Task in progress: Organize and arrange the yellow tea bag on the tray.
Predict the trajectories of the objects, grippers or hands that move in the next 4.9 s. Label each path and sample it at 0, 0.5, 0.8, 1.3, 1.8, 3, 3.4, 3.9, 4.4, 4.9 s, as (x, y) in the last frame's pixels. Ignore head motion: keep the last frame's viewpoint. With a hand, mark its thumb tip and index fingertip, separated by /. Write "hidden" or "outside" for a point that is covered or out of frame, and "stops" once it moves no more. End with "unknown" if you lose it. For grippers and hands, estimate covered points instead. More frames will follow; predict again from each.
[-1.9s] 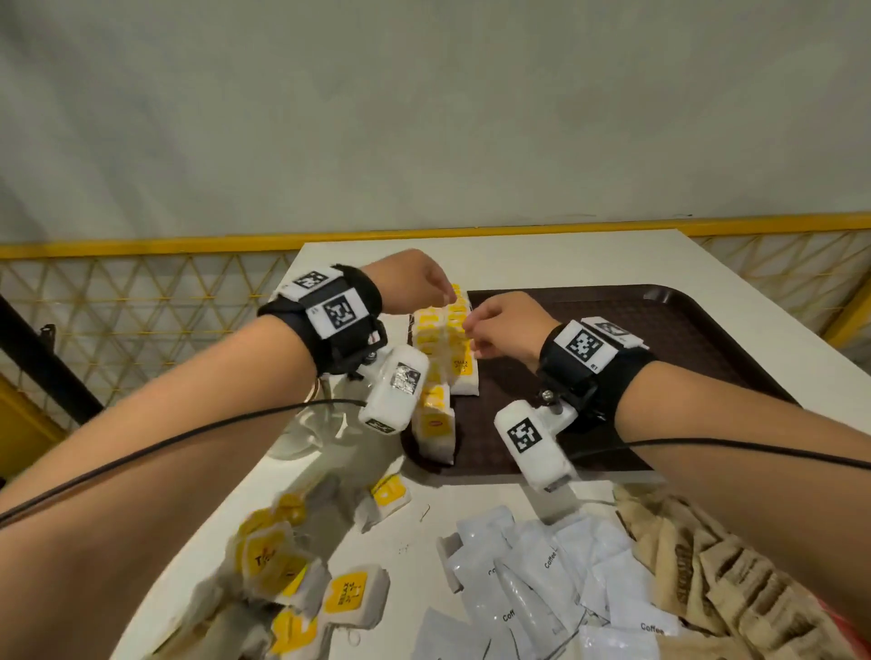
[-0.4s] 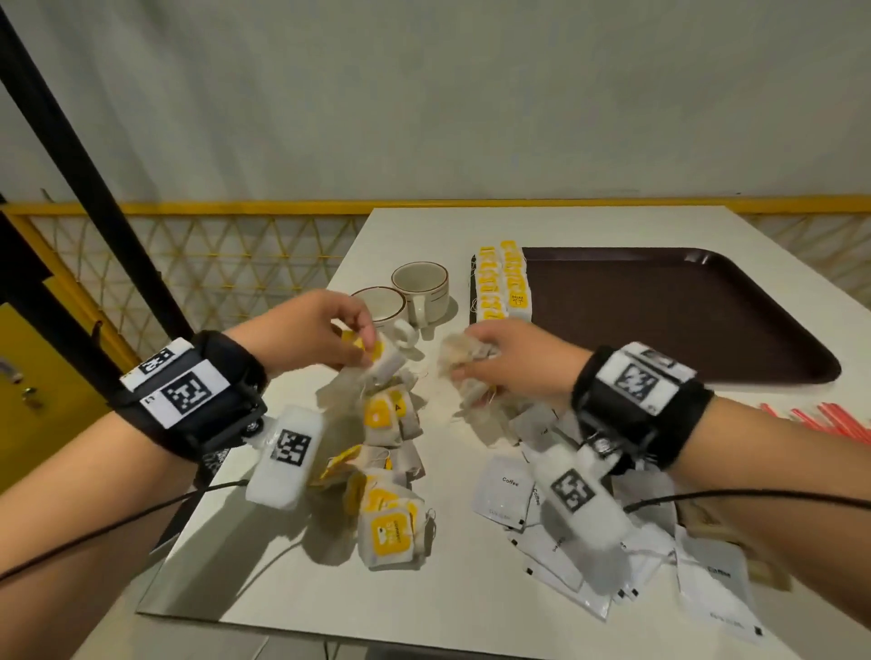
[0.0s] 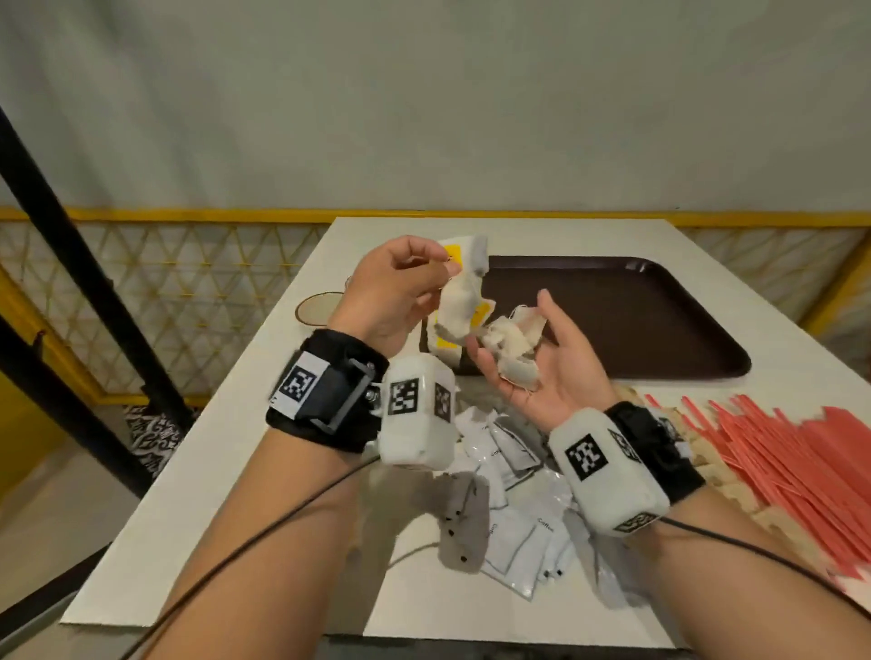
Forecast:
white tea bag with yellow tag: (461, 279) (484, 315) (454, 321) (475, 339) (461, 328) (471, 333) (474, 333) (486, 338) (499, 350) (501, 349)
bunch of yellow-tagged tea bags: (513, 346) (531, 366) (564, 353) (536, 358) (517, 368) (547, 342) (543, 345) (528, 362) (534, 353) (534, 349)
left hand: (454, 271)/(444, 259) (476, 299)/(467, 292) (449, 299)/(443, 293) (472, 315)/(465, 308) (453, 314)/(459, 307) (465, 313)/(454, 300) (468, 316)/(462, 303) (486, 330)/(484, 317) (492, 325)/(506, 327) (491, 328)/(499, 327)
right hand: (529, 294)/(480, 313) (521, 336)/(511, 327) (544, 322)/(536, 294) (511, 340)/(505, 329) (491, 371)/(489, 293) (535, 327)/(530, 316) (539, 326)/(539, 328) (510, 356)/(506, 327) (521, 337)/(524, 330) (525, 334)/(525, 311)

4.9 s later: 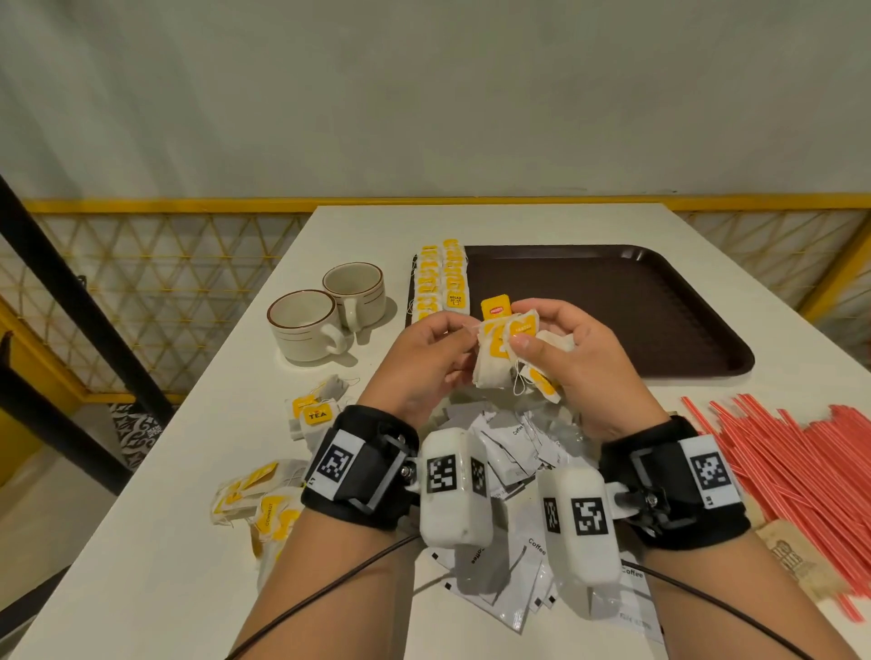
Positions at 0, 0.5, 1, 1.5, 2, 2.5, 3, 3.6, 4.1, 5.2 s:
white tea bag with yellow tag: (490, 347) (486, 351) (485, 345) (484, 347) (464, 316) (494, 338) (489, 343) (502, 339) (487, 329) (497, 335)
bunch of yellow-tagged tea bags: (523, 352) (523, 354) (519, 353) (520, 355) (507, 359) (530, 350) (515, 354) (548, 358) (522, 361) (526, 377)
left hand: (476, 330)/(485, 329) (480, 325)/(480, 316) (482, 331)/(479, 318) (478, 316)/(487, 313) (452, 308)/(453, 297) (508, 340)/(508, 319) (489, 340)/(469, 324) (518, 338)/(517, 356) (492, 337)/(499, 341) (511, 330)/(519, 339)
right hand: (513, 337)/(512, 311) (510, 343)/(506, 311) (502, 343)/(507, 317) (504, 337)/(512, 335) (508, 343)/(508, 323) (518, 328)/(524, 318) (504, 342)/(511, 339) (558, 305)/(533, 313) (537, 327)/(536, 310) (516, 330)/(517, 329)

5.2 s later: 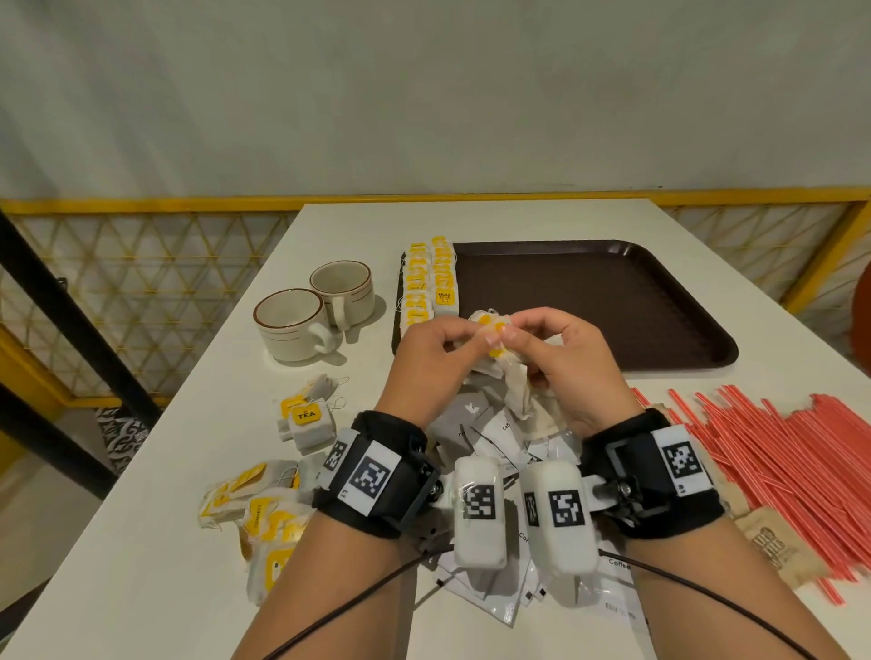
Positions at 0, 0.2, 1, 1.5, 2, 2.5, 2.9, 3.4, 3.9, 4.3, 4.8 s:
white tea bag with yellow tag: (485, 331) (474, 317) (471, 313) (466, 306) (462, 301) (446, 303) (441, 308) (482, 363) (467, 338) (484, 353) (469, 346)
white tea bag with yellow tag: hidden (481, 366) (464, 364) (454, 380) (454, 378) (447, 379) (467, 374) (549, 331) (573, 327) (549, 335) (551, 357)
left hand: (499, 326)/(506, 334) (460, 313)/(470, 311) (458, 309)/(461, 303) (450, 298)/(457, 295) (441, 296)/(446, 291) (428, 293)/(435, 287) (421, 295)/(429, 292) (495, 341)/(508, 338) (455, 330)/(479, 314) (494, 332)/(499, 330) (464, 325)/(464, 325)
right hand: (504, 326)/(504, 324) (488, 336)/(503, 336) (464, 370)/(462, 340) (448, 397)/(450, 371) (461, 376)/(453, 356) (446, 384)/(442, 381) (473, 359)/(472, 353) (498, 342)/(486, 309) (524, 318)/(523, 320) (495, 330)/(500, 330) (507, 347)/(512, 308)

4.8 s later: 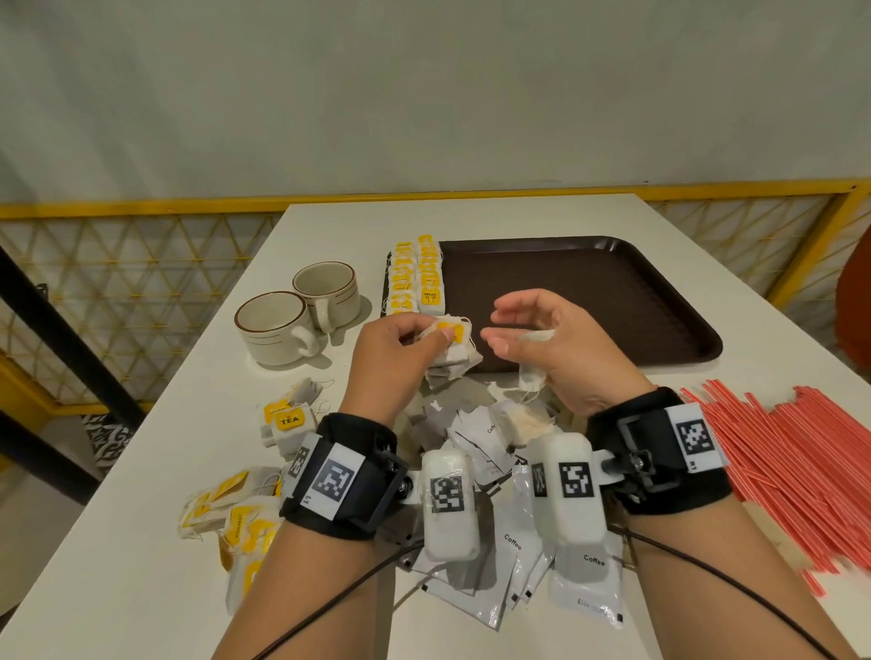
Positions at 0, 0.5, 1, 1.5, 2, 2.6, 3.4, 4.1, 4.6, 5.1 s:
white tea bag with yellow tag: (453, 347) (462, 364) (463, 370) (457, 360) (457, 357) (463, 358) (469, 353) (441, 289) (440, 312) (447, 316)
white tea bag with yellow tag: (535, 357) (514, 359) (499, 344) (487, 345) (536, 331) (523, 361) (531, 348) (536, 338) (496, 334) (471, 332)
left hand: (447, 326)/(448, 325) (464, 346)/(463, 353) (469, 349)/(473, 354) (456, 341)/(461, 351) (454, 337)/(458, 347) (459, 336)/(467, 345) (465, 338)/(468, 343) (444, 273)/(432, 252) (442, 305)/(444, 293) (436, 296)/(430, 289)
right hand: (491, 347)/(496, 308) (514, 353)/(505, 285) (506, 317)/(502, 308) (483, 342)/(486, 339) (538, 319)/(535, 307) (539, 334)/(538, 330) (516, 398)/(508, 366) (513, 317)/(509, 306) (448, 331)/(452, 323) (468, 326)/(460, 297)

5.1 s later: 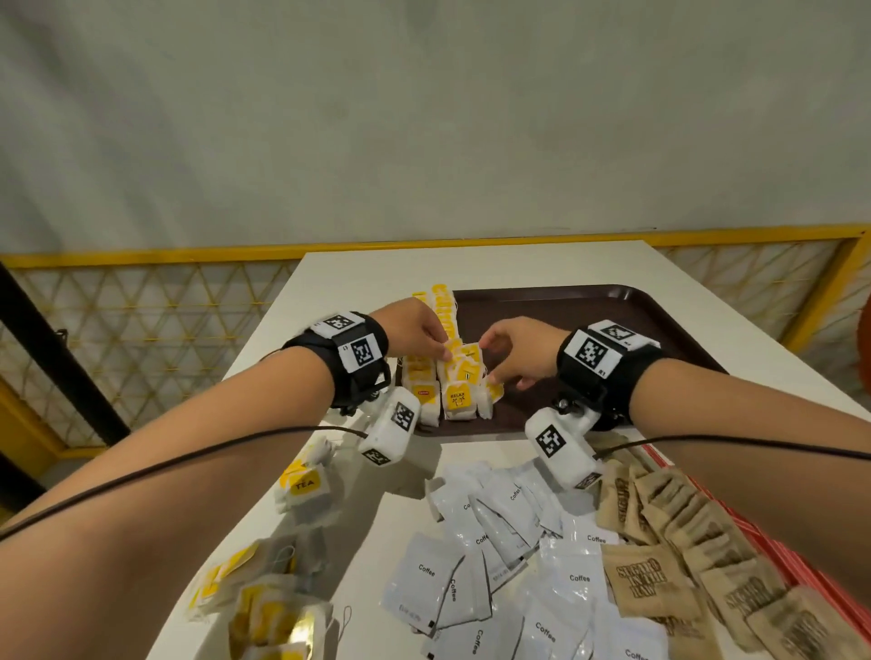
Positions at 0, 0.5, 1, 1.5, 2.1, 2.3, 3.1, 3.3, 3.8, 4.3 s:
white tea bag with yellow tag: (464, 370) (458, 372) (462, 380) (457, 378) (459, 378) (461, 377) (454, 378) (458, 379) (453, 389) (459, 378)
left hand: (453, 351)/(447, 343) (440, 328)/(439, 325) (431, 354)/(430, 350) (434, 346)/(440, 339) (444, 350)/(431, 344) (444, 334)/(433, 327) (449, 338)/(434, 341) (446, 359)/(436, 358) (451, 359)/(443, 357) (444, 357)/(449, 359)
right hand: (486, 382)/(477, 350) (460, 353)/(456, 351) (465, 362)/(462, 359) (463, 362)/(461, 360) (462, 363)/(461, 361) (469, 351)/(465, 351) (463, 381)/(462, 367) (471, 378)/(468, 364) (463, 387)/(463, 375) (469, 385)/(461, 368)

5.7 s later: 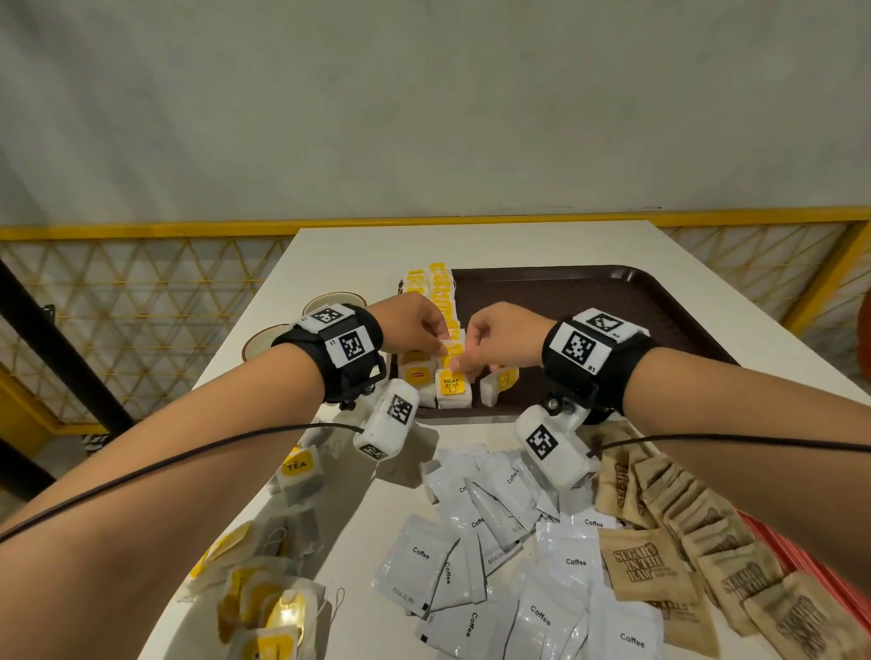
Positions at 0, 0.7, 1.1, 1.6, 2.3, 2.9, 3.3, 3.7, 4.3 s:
white tea bag with yellow tag: (453, 357) (453, 360) (462, 380) (451, 383) stops
white tea bag with printed yellow tag: (453, 388) (459, 387) (518, 350) (535, 361) hidden hidden (516, 364) hidden hidden
left hand: (447, 347)/(447, 343) (449, 346)/(450, 343) (458, 364)/(458, 360) (441, 349)/(445, 345) (437, 339)/(439, 342) (443, 337)/(439, 337) (433, 333)/(433, 331) (420, 352)/(419, 348) (439, 360)/(429, 358)
right hand: (448, 362)/(468, 354) (458, 393)/(466, 378) (517, 352)/(494, 331) (531, 358)/(534, 357) (466, 386)/(469, 386) (467, 355)/(463, 346) (468, 348)/(462, 345) (456, 367)/(465, 361) (466, 363)/(470, 355)

